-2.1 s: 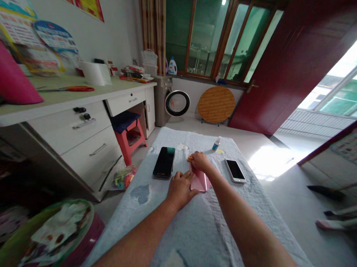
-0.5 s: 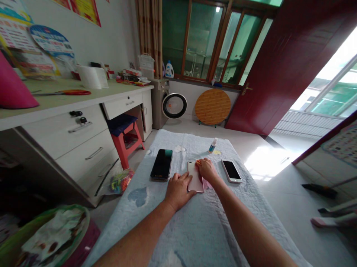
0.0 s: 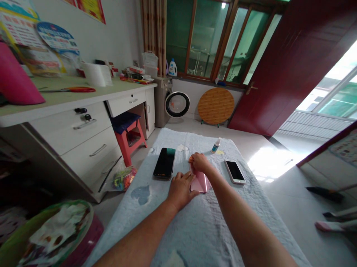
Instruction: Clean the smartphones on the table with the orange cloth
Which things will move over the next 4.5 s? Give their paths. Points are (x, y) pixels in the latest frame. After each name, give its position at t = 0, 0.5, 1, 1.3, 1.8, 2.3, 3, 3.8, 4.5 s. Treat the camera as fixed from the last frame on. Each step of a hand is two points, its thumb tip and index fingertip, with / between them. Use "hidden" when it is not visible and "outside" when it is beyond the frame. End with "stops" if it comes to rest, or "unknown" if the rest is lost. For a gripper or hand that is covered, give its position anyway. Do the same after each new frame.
orange cloth: (191, 159) (190, 179) (191, 171) (197, 161) (194, 180) (200, 163) (204, 192) (191, 172) (191, 193)
left hand: (199, 192)/(196, 177) (196, 190)/(188, 164) (199, 190)/(190, 166) (200, 192)/(195, 175) (200, 190)/(192, 171) (199, 192)/(195, 177) (197, 195)/(194, 177) (194, 199)/(189, 166) (188, 185)/(198, 180)
right hand: (193, 161)/(192, 161) (190, 182)/(187, 182) (191, 173)/(189, 173) (198, 163)/(196, 165) (195, 187)/(193, 183) (201, 166)/(200, 167) (208, 195)/(201, 193) (191, 177)/(188, 177) (193, 192)/(191, 191)

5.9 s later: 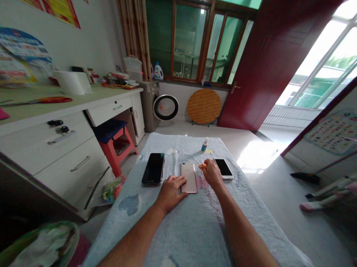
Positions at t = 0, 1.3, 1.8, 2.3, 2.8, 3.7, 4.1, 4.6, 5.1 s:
orange cloth: (202, 166) (208, 173) stops
rose-gold smartphone with white front: (189, 178) (189, 178) (187, 177) (185, 170) (186, 171) (194, 165) (224, 162) (224, 167) (224, 167)
left hand: (188, 194)/(188, 181) (188, 194)/(186, 179) (189, 195)/(186, 179) (185, 187)/(187, 181) (189, 184)/(189, 179) (181, 182)/(184, 177) (185, 178)/(182, 185) (185, 180)/(184, 183) (185, 181)/(184, 183)
right hand: (204, 167)/(204, 165) (198, 180)/(196, 181) (195, 180)/(194, 174) (190, 174)/(189, 172) (185, 176)/(189, 172) (194, 179)/(203, 159) (222, 170)/(232, 157) (222, 173)/(231, 162) (220, 173)/(230, 163)

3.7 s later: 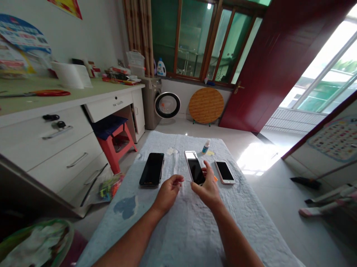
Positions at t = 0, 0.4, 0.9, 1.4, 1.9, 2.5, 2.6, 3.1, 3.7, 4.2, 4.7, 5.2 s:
orange cloth: (215, 179) (215, 179) (215, 179) (215, 179) (215, 179) (205, 178) (205, 179) (206, 177) (205, 178) (204, 178) (201, 176) (195, 183)
rose-gold smartphone with white front: (195, 168) (226, 165) (225, 170) stops
black smartphone: (152, 168) (152, 168) (152, 168) (152, 168) (154, 167) (154, 167) (154, 167) (164, 159) (183, 178) (185, 183) (192, 186) (193, 186)
left hand: (180, 186)/(184, 180) (185, 182)/(181, 189) (184, 184)/(183, 186) (184, 185)/(184, 186) (164, 170)/(162, 160) (161, 175)/(149, 163) (159, 175)/(149, 163) (167, 173)/(160, 156) (183, 191)/(180, 174) (192, 204)/(184, 180) (190, 205)/(190, 184) (193, 206)/(190, 186)
right hand: (194, 183)/(204, 162) (223, 174)/(234, 160) (223, 177)/(233, 165) (221, 177)/(232, 166) (223, 171)/(235, 160) (206, 176)/(204, 168) (205, 177)/(203, 169) (209, 177)/(204, 169) (206, 179)/(205, 179) (206, 178)/(203, 179) (201, 176)/(199, 175) (197, 185)/(193, 185)

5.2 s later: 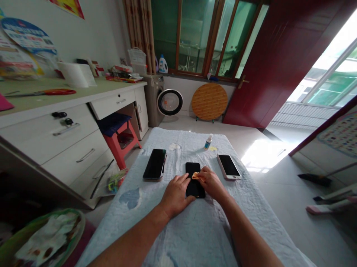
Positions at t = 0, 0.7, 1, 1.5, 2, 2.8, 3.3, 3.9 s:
orange cloth: (196, 176) (197, 176) (197, 166) (188, 161) (188, 176) (193, 188) (194, 194) (198, 176)
left hand: (194, 198)/(192, 180) (193, 199)/(193, 180) (194, 198)/(193, 180) (194, 198)/(193, 181) (192, 199)/(186, 169) (191, 200)/(190, 178) stops
right hand: (199, 179)/(195, 179) (200, 179)/(195, 177) (197, 166)/(196, 166) (189, 161)/(187, 164) (191, 178)/(185, 181) (198, 189)/(190, 191) (197, 195)/(191, 198) (199, 177)/(196, 178)

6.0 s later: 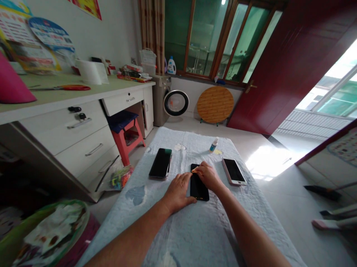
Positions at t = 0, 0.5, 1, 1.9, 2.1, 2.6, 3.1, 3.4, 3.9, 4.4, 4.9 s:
orange cloth: (195, 171) (195, 193) (208, 193) (205, 198) (204, 193) (204, 199) (205, 187) (204, 171) (202, 164) (195, 163) (203, 164)
right hand: (197, 172)/(193, 173) (198, 195)/(191, 198) (210, 193)/(204, 196) (205, 202)/(202, 201) (208, 193)/(202, 194) (203, 206)/(202, 204) (209, 188)/(203, 188) (206, 171)/(203, 172) (203, 164)/(203, 168) (196, 163)/(195, 166) (204, 164)/(204, 168)

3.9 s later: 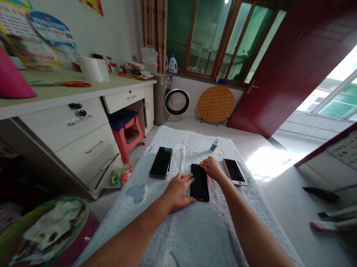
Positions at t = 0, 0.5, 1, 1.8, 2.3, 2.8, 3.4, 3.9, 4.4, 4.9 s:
orange cloth: (202, 164) (195, 163) (204, 164) (191, 166) (191, 181) (191, 179) (190, 163) (201, 162) (191, 162) (205, 162)
left hand: (196, 202)/(197, 180) (197, 204)/(198, 181) (196, 203)/(197, 181) (196, 202)/(192, 168) (195, 201)/(189, 166) (195, 201)/(190, 168) (197, 201)/(199, 182) stops
right hand: (203, 164)/(203, 168) (196, 163)/(195, 165) (204, 164)/(205, 168) (192, 168)/(190, 170) (193, 190)/(190, 192) (192, 180)/(191, 184) (190, 163)/(191, 165) (203, 163)/(202, 166) (191, 162)/(193, 164) (204, 162)/(206, 167)

